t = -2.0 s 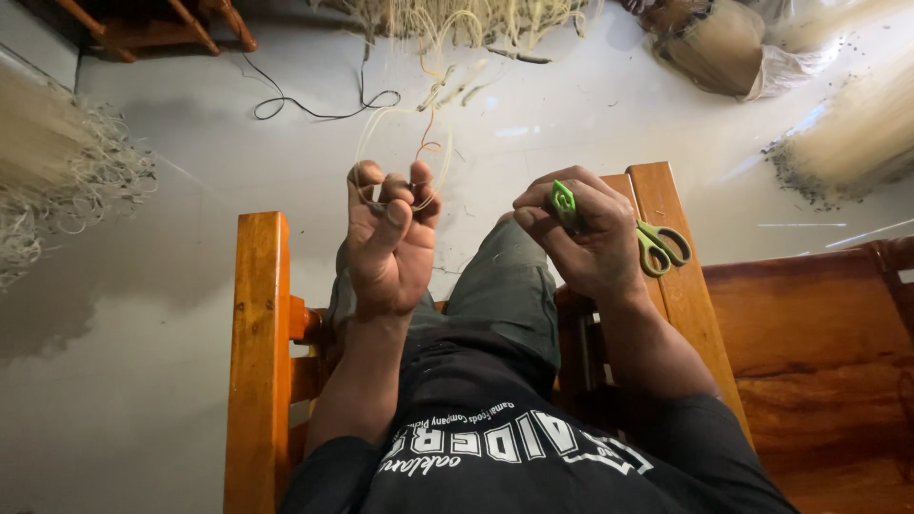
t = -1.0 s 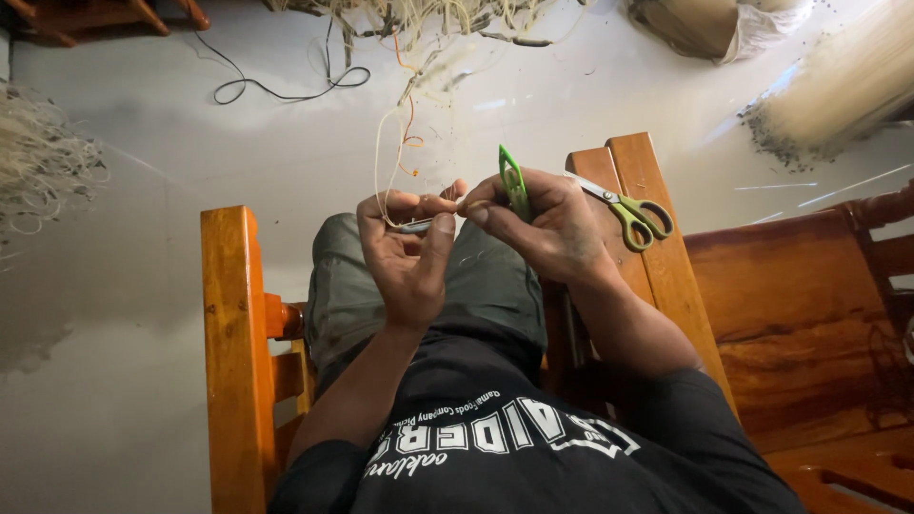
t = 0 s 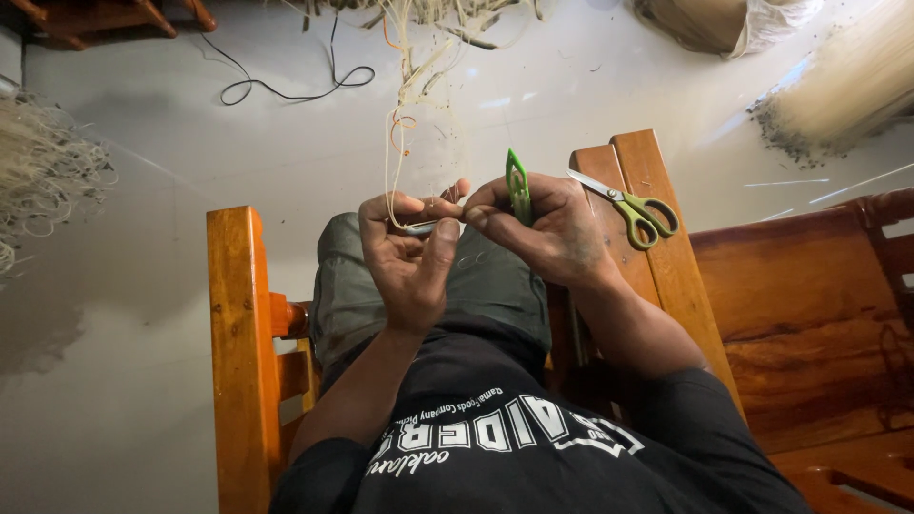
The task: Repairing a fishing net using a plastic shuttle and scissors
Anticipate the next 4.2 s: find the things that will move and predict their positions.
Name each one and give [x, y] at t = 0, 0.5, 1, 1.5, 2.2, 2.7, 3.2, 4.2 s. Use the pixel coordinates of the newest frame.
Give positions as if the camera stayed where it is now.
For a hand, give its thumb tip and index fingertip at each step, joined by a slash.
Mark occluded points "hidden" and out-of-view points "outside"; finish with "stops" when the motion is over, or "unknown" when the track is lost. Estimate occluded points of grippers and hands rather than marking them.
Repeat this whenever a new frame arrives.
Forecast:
green plastic netting shuttle: [518, 190] [510, 198] [466, 177] [330, 287] [346, 219] [388, 235] [577, 308] [473, 272]
fishing net with weighted cord: [414, 121] [388, 113] [351, 115] [333, 87] [246, 100] [249, 90] [228, 83] [278, 109]
left hand: [452, 220]/[418, 206] [429, 212]/[395, 208] [403, 217]/[368, 213] [376, 183]/[348, 182] [286, 202]/[245, 202] [297, 199]/[256, 200] [267, 172]/[232, 182] [325, 197]/[286, 204]
right hand: [471, 216]/[472, 212] [504, 192]/[470, 158] [427, 182]/[434, 166] [335, 319]/[322, 325] [357, 229]/[347, 220] [367, 258]/[386, 192] [557, 311]/[522, 293] [473, 283]/[488, 290]

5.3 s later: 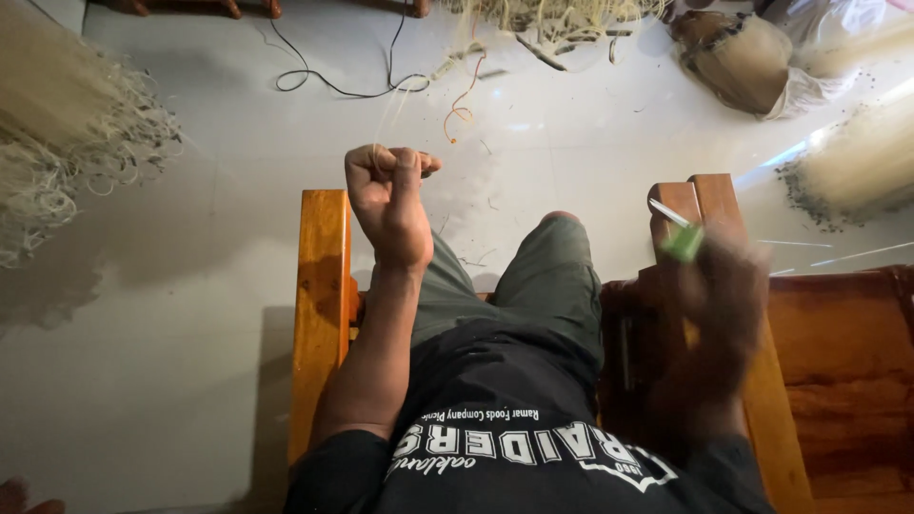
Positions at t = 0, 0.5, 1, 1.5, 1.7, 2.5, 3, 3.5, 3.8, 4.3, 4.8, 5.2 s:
green plastic netting shuttle: [684, 243] [526, 176] [466, 190] [657, 227] [563, 279] [603, 275] [661, 260] [530, 228] [499, 212] [515, 196] [545, 188] [626, 236]
fishing net with weighted cord: [418, 83] [430, 90] [468, 93] [433, 78] [420, 75] [421, 84] [431, 90] [452, 105] [459, 116] [474, 124] [467, 114] [433, 103]
left hand: [407, 159]/[395, 169] [420, 171]/[395, 180] [488, 185]/[452, 183] [422, 149]/[401, 160] [408, 144]/[391, 152] [422, 142]/[399, 164] [415, 155]/[407, 182] [440, 184]/[431, 212] [450, 195]/[434, 238] [461, 190]/[448, 227] [437, 184]/[432, 214] [413, 171]/[400, 195]
right hand: [653, 236]/[664, 266] [514, 176]/[512, 158] [470, 197]/[469, 160] [625, 239]/[619, 253] [548, 296]/[552, 316] [578, 283]/[580, 310] [629, 264]/[622, 296] [496, 210]/[501, 196] [480, 199]/[478, 189] [477, 196]/[480, 190] [500, 184]/[501, 177] [579, 228]/[580, 214]

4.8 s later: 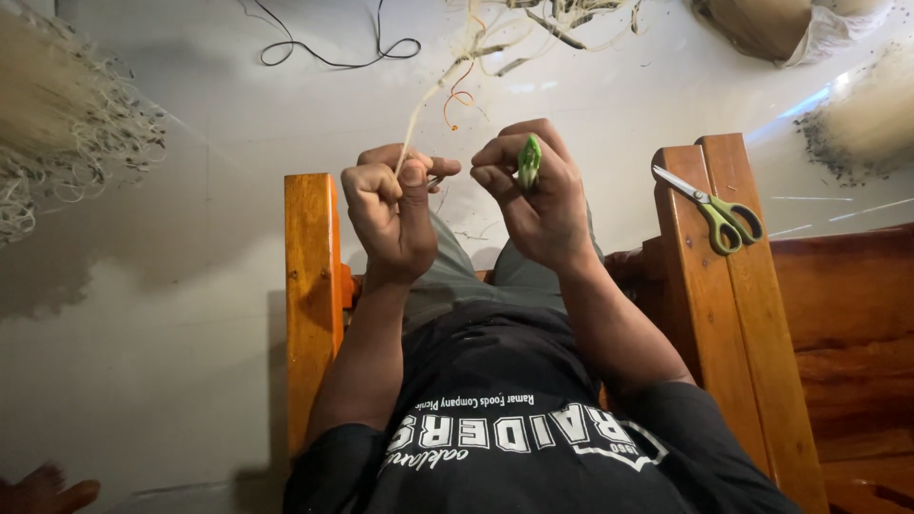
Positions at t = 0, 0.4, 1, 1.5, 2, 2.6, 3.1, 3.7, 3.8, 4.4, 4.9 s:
green plastic netting shuttle: [528, 164] [620, 212] [554, 284] [516, 311] [633, 323] [512, 151] [484, 143] [807, 248] [666, 182] [521, 287] [619, 190]
fishing net with weighted cord: [436, 86] [398, 76] [380, 70] [371, 72] [361, 57] [384, 59] [411, 55] [424, 42] [403, 37] [393, 51] [429, 58]
left hand: [407, 168]/[405, 200] [381, 154]/[371, 180] [366, 144]/[352, 167] [403, 123]/[363, 159] [387, 137]/[347, 146] [384, 141]/[367, 161] [420, 148]/[394, 168] [428, 130]/[402, 142] [401, 121]/[375, 138] [416, 117]/[366, 138] [428, 172]/[409, 148]
right hand: [479, 163]/[479, 155] [569, 206]/[571, 190] [537, 293]/[544, 311] [512, 316]/[526, 326] [593, 311]/[634, 325] [522, 145]/[525, 116] [486, 149]/[496, 113] [789, 244]/[733, 228] [631, 215]/[612, 228] [522, 310]/[526, 321] [642, 204]/[613, 175]

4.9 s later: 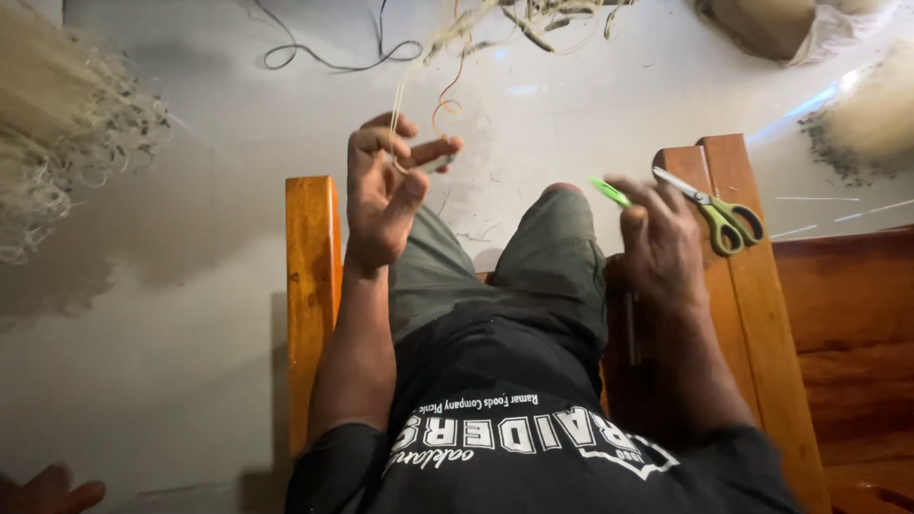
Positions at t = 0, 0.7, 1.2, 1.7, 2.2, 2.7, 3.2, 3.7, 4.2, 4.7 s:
green plastic netting shuttle: [614, 194] [515, 164] [531, 151] [524, 180] [607, 227] [481, 389] [457, 431] [573, 452] [615, 112] [494, 170]
fishing net with weighted cord: [421, 64] [468, 78] [482, 72] [485, 62] [450, 42] [460, 49] [458, 51] [451, 49] [455, 66] [465, 62]
left hand: [420, 177]/[402, 153] [444, 205]/[430, 189] [464, 187]/[450, 171] [488, 176]/[464, 171] [444, 145]/[425, 144] [454, 161]/[441, 146] [456, 165]/[436, 151] [470, 162]/[433, 149] [498, 185]/[459, 172] [497, 184]/[468, 169]
right hand: [637, 208]/[608, 178] [532, 148]/[542, 135] [518, 158]/[539, 120] [489, 166]/[503, 190] [578, 237]/[589, 227] [487, 381]/[474, 383] [473, 406]/[441, 417] [586, 421]/[531, 417] [555, 119]/[567, 106] [477, 188]/[482, 161]

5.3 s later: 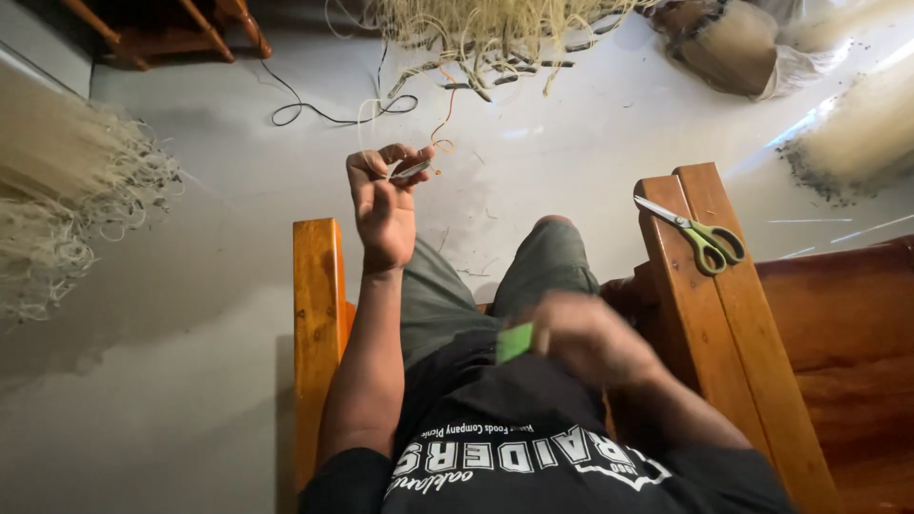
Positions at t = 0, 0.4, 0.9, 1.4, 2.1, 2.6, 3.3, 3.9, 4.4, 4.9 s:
green plastic netting shuttle: [517, 340] [509, 191] [505, 240] [614, 215] [458, 401] [446, 407] [438, 398] [580, 455] [636, 367] [506, 188]
fishing net with weighted cord: [397, 93] [421, 111] [442, 107] [441, 107] [447, 127] [454, 129] [457, 129] [453, 109] [437, 105] [435, 111]
left hand: [377, 184]/[380, 168] [419, 230]/[406, 193] [448, 216]/[437, 203] [453, 221]/[439, 204] [433, 232]/[436, 218] [444, 242]/[441, 224] [444, 237]/[438, 224] [460, 210]/[453, 198] [433, 183]/[434, 195] [418, 188]/[430, 200]
right hand: [543, 345]/[521, 355] [520, 201]/[513, 180] [482, 261]/[484, 180] [605, 229]/[587, 205] [482, 390]/[451, 378] [467, 399]/[446, 391] [469, 393]/[456, 385] [576, 423]/[511, 429] [573, 351]/[592, 305] [519, 182]/[520, 176]

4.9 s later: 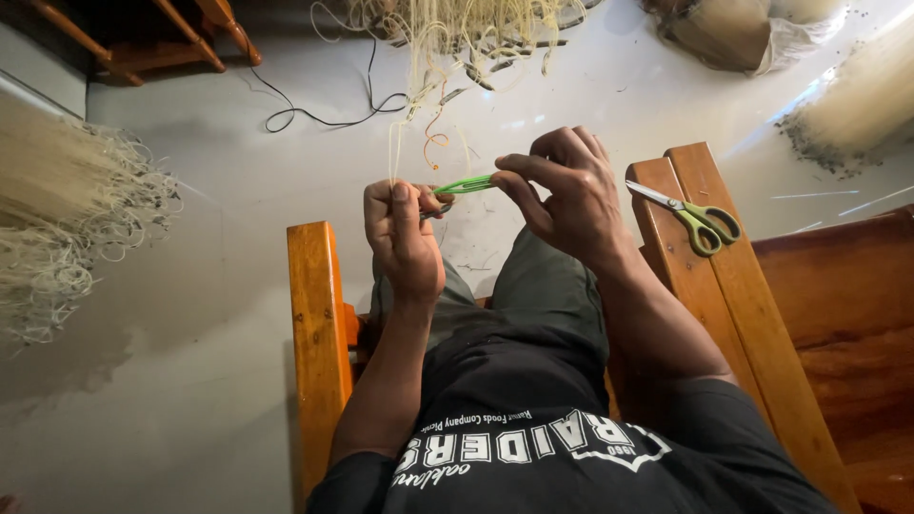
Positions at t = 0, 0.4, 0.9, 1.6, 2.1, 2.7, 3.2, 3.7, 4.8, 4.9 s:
green plastic netting shuttle: [488, 181] [441, 195] [658, 195] [504, 395] [489, 335] [474, 398] [464, 442] [497, 276] [495, 243] [555, 248]
fishing net with weighted cord: [411, 109] [441, 99] [409, 93] [412, 98] [420, 124] [421, 129] [444, 107] [425, 110] [447, 128] [442, 129]
left hand: [400, 187]/[414, 198] [447, 180]/[446, 185] [401, 152]/[414, 166] [396, 160]/[420, 174] [407, 196]/[417, 191] [420, 257]/[408, 236] [470, 244]/[436, 217] [412, 300]/[404, 217] [414, 322]/[459, 232] [419, 319]/[444, 235]
right hand: [500, 175]/[502, 168] [452, 205]/[447, 161] [623, 255]/[631, 223] [519, 386]/[514, 391] [506, 346]/[518, 340] [486, 393]/[478, 390] [471, 430]/[449, 436] [517, 277]/[491, 271] [490, 251]/[494, 213] [535, 247]/[532, 214]

